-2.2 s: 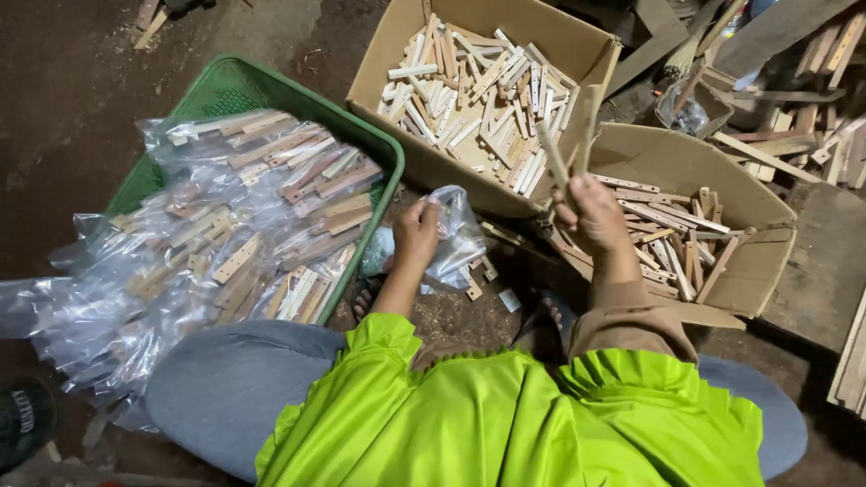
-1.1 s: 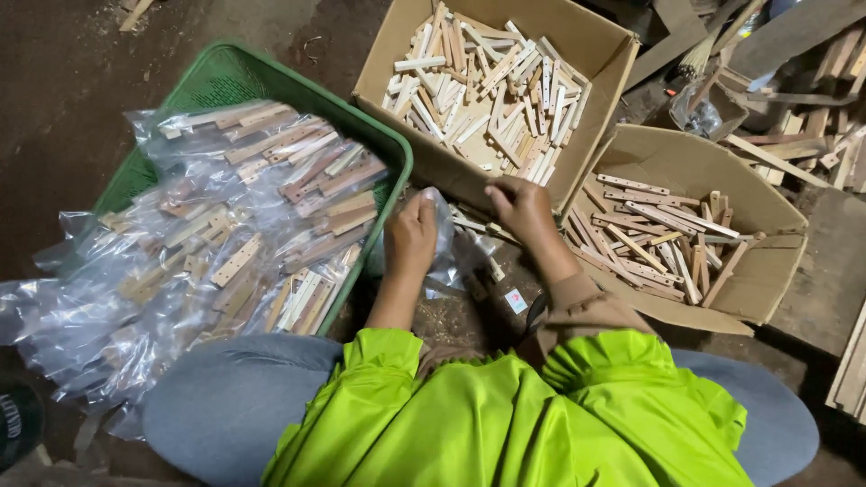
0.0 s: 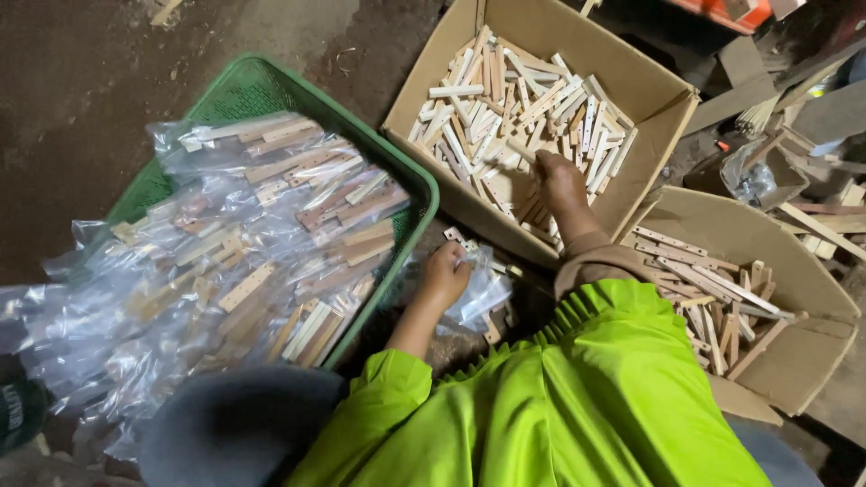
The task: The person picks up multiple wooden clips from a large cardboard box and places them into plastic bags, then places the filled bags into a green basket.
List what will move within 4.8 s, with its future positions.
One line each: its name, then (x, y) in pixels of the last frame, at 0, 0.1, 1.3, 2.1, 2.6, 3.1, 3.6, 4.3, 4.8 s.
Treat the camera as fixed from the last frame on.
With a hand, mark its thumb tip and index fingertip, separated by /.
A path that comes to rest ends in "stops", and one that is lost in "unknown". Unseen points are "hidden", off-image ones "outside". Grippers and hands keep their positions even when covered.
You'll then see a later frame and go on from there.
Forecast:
clear plastic bag: (467, 273) (464, 278) (443, 272) (446, 262) (449, 274) (447, 283) (445, 289) (467, 302) (468, 303)
bunch of short pale wooden sticks: (530, 156) (531, 176) hidden hidden hidden hidden hidden hidden hidden
pair of long notched wooden pieces: hidden hidden hidden (482, 262) (511, 304) (514, 280) (530, 309) (508, 362) (535, 298)
left hand: (464, 264)/(462, 258) (466, 257)/(465, 252) (425, 239)/(429, 232) (430, 230)/(432, 226) (435, 238)/(437, 233) (435, 244)/(438, 238) (435, 245)/(438, 241) (464, 260)/(471, 256) (468, 261)/(475, 257)
right hand: (532, 175)/(534, 163) (536, 195)/(531, 180) (519, 275)/(513, 254) (480, 266)/(483, 247) (518, 275)/(529, 244) (576, 261)/(607, 238) (574, 277)/(590, 264) (506, 266)/(494, 254) (628, 268)/(631, 250)

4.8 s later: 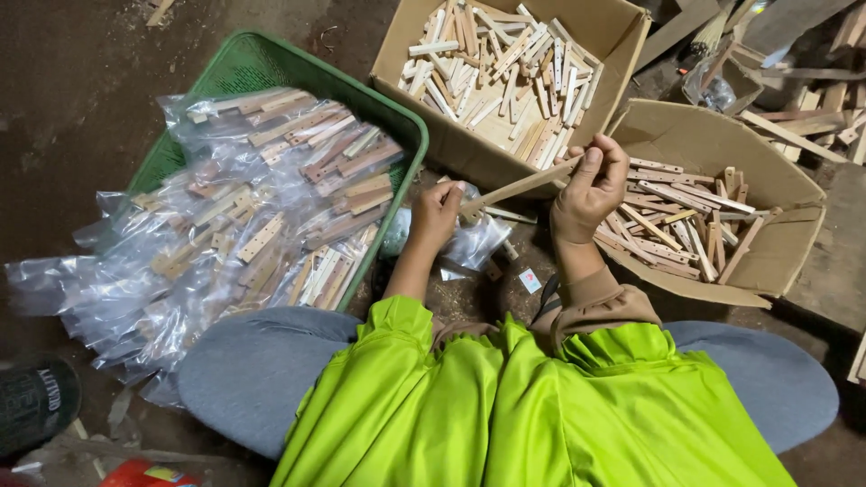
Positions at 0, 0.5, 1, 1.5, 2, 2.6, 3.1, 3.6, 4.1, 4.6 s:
clear plastic bag: (464, 216) (466, 217) (458, 213) (506, 203) (423, 183) (416, 175) (337, 176) stops
pair of long notched wooden pieces: (521, 187) (471, 204) (465, 209) (491, 216) (421, 192) (431, 187) (339, 181) stops
clear plastic bag: (480, 243) (480, 243) (480, 243) (480, 243) (480, 243) (480, 243) (480, 243) (465, 245) (505, 190) (475, 199)
left hand: (460, 185)/(466, 184) (461, 181)/(466, 177) (446, 176)/(457, 168) (516, 225)/(518, 216) (449, 176)/(438, 159) (355, 155)/(359, 146) (247, 189)/(241, 184) (446, 168)/(445, 153) (482, 209)/(484, 204) (441, 171)/(436, 186)
right hand: (601, 151)/(601, 136) (465, 204)/(462, 196) (485, 237)/(488, 229) (566, 121)/(588, 82) (490, 204)/(474, 185) (500, 203)/(516, 181) (503, 225)/(507, 216) (484, 270)/(482, 259) (535, 168)/(539, 163) (522, 181)/(534, 179)

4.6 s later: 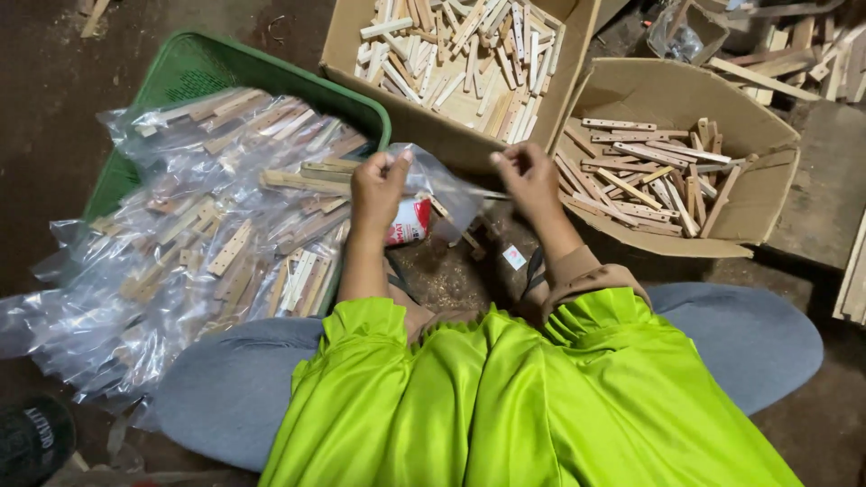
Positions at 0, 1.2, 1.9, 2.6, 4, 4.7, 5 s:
clear plastic bag: (440, 187) (523, 189) (480, 157) (471, 162) (454, 196) (433, 161) (440, 137)
flat wooden sticks with holes: hidden (641, 185) (672, 165) (629, 151) (474, 195) hidden hidden
left hand: (408, 160)/(405, 176) (502, 202)/(498, 186) (445, 157)/(447, 158) (442, 159)/(445, 165) (448, 176)/(454, 174) (429, 155)/(432, 153) (445, 178)/(441, 154)
right hand: (493, 159)/(505, 156) (528, 188)/(526, 164) (639, 183)/(643, 189) (607, 171)/(603, 166) (504, 207)/(495, 200) (501, 94)/(498, 84) (483, 103)/(493, 101)

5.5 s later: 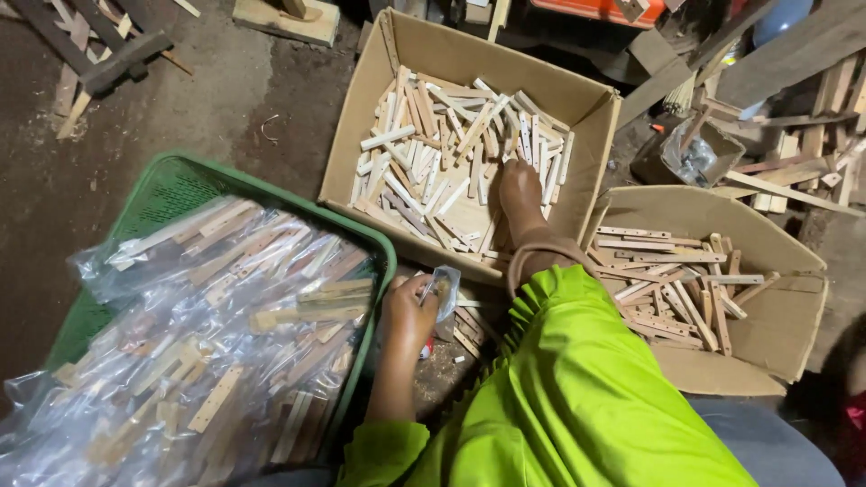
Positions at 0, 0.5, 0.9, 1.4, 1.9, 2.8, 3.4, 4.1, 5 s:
clear plastic bag: (441, 291) (451, 305) (448, 320) (454, 357) (487, 387) (431, 367) (408, 348) (408, 338) (419, 344)
bunch of short pale wooden sticks: (518, 149) (523, 177) (551, 255) (556, 295) (507, 358) hidden hidden hidden hidden
left hand: (431, 302)/(436, 286) (444, 297)/(447, 292) (433, 304)/(434, 295) (438, 325)/(437, 314) (484, 333)/(487, 328) (425, 343)/(411, 298) (386, 315)/(387, 292) (389, 304)/(389, 298) (401, 308)/(400, 299)
right hand: (517, 180)/(520, 173) (502, 200)/(546, 150) (554, 268)/(563, 210) (547, 294)/(565, 239) (558, 325)/(539, 315) (439, 342)/(440, 339) (490, 337)/(500, 331) (499, 321)/(512, 317) (497, 320)/(505, 311)

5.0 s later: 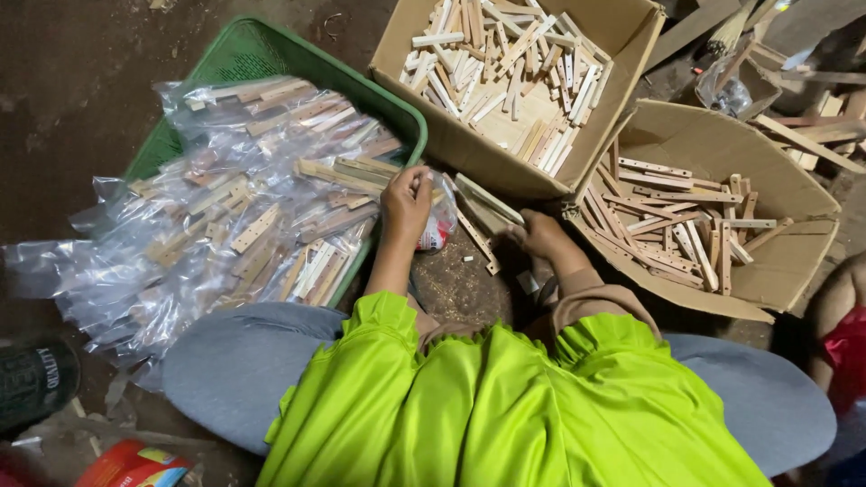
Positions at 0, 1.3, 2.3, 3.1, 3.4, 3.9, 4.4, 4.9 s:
clear plastic bag: (438, 200) (483, 227) (538, 246) (277, 174) (303, 188) stops
pair of long notched wooden pieces: (490, 203) (491, 223) hidden (277, 183) (306, 194) stops
red and white packet of bags: (433, 233) (433, 233) (433, 233) (427, 226) (426, 225) (456, 241) (481, 226) (488, 260)
left hand: (427, 180)/(427, 172) (533, 247)/(535, 238) (546, 250)/(542, 205) (236, 180)/(184, 228) (428, 240)/(421, 232) (465, 223)/(460, 215) (490, 222)/(492, 202) (503, 266)/(507, 246)
right hand: (510, 227)/(520, 223) (528, 237)/(525, 239) (567, 222)/(566, 214) (575, 188)/(572, 180) (545, 209)/(541, 203) (484, 226)/(487, 219) (503, 227)/(491, 215) (487, 239)/(481, 230)

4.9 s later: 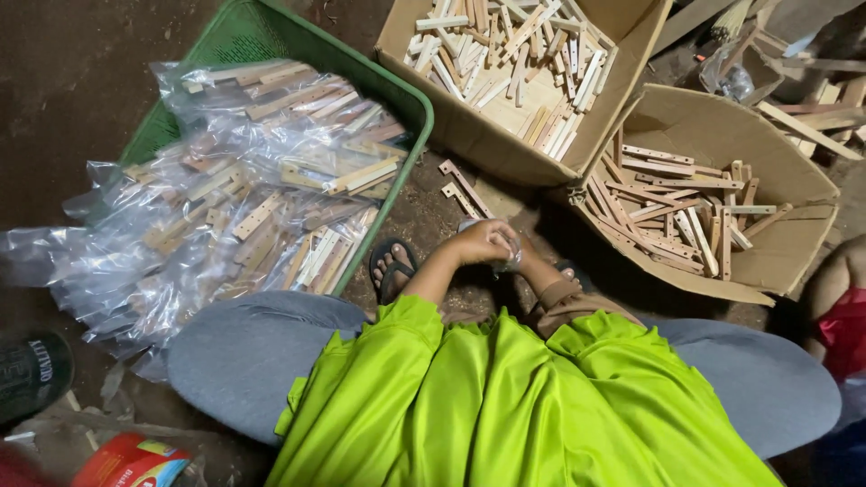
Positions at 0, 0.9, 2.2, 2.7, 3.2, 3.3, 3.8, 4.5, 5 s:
red and white packet of bags: (498, 249) (502, 228) (434, 218) stops
clear plastic bag: hidden hidden (632, 229) (737, 275) (838, 320) (781, 289) (601, 229) (562, 209) (581, 270)
left hand: (511, 255)/(515, 236) (481, 247)/(492, 218) (278, 102)/(293, 122) (263, 98)/(213, 87) (467, 130)/(450, 105) (557, 198)/(552, 175) (551, 194)/(552, 189) (525, 188)/(485, 165) (578, 266)/(577, 273)
right hand: (495, 228)/(488, 220) (498, 229)/(499, 212) (692, 154)/(687, 158) unknown

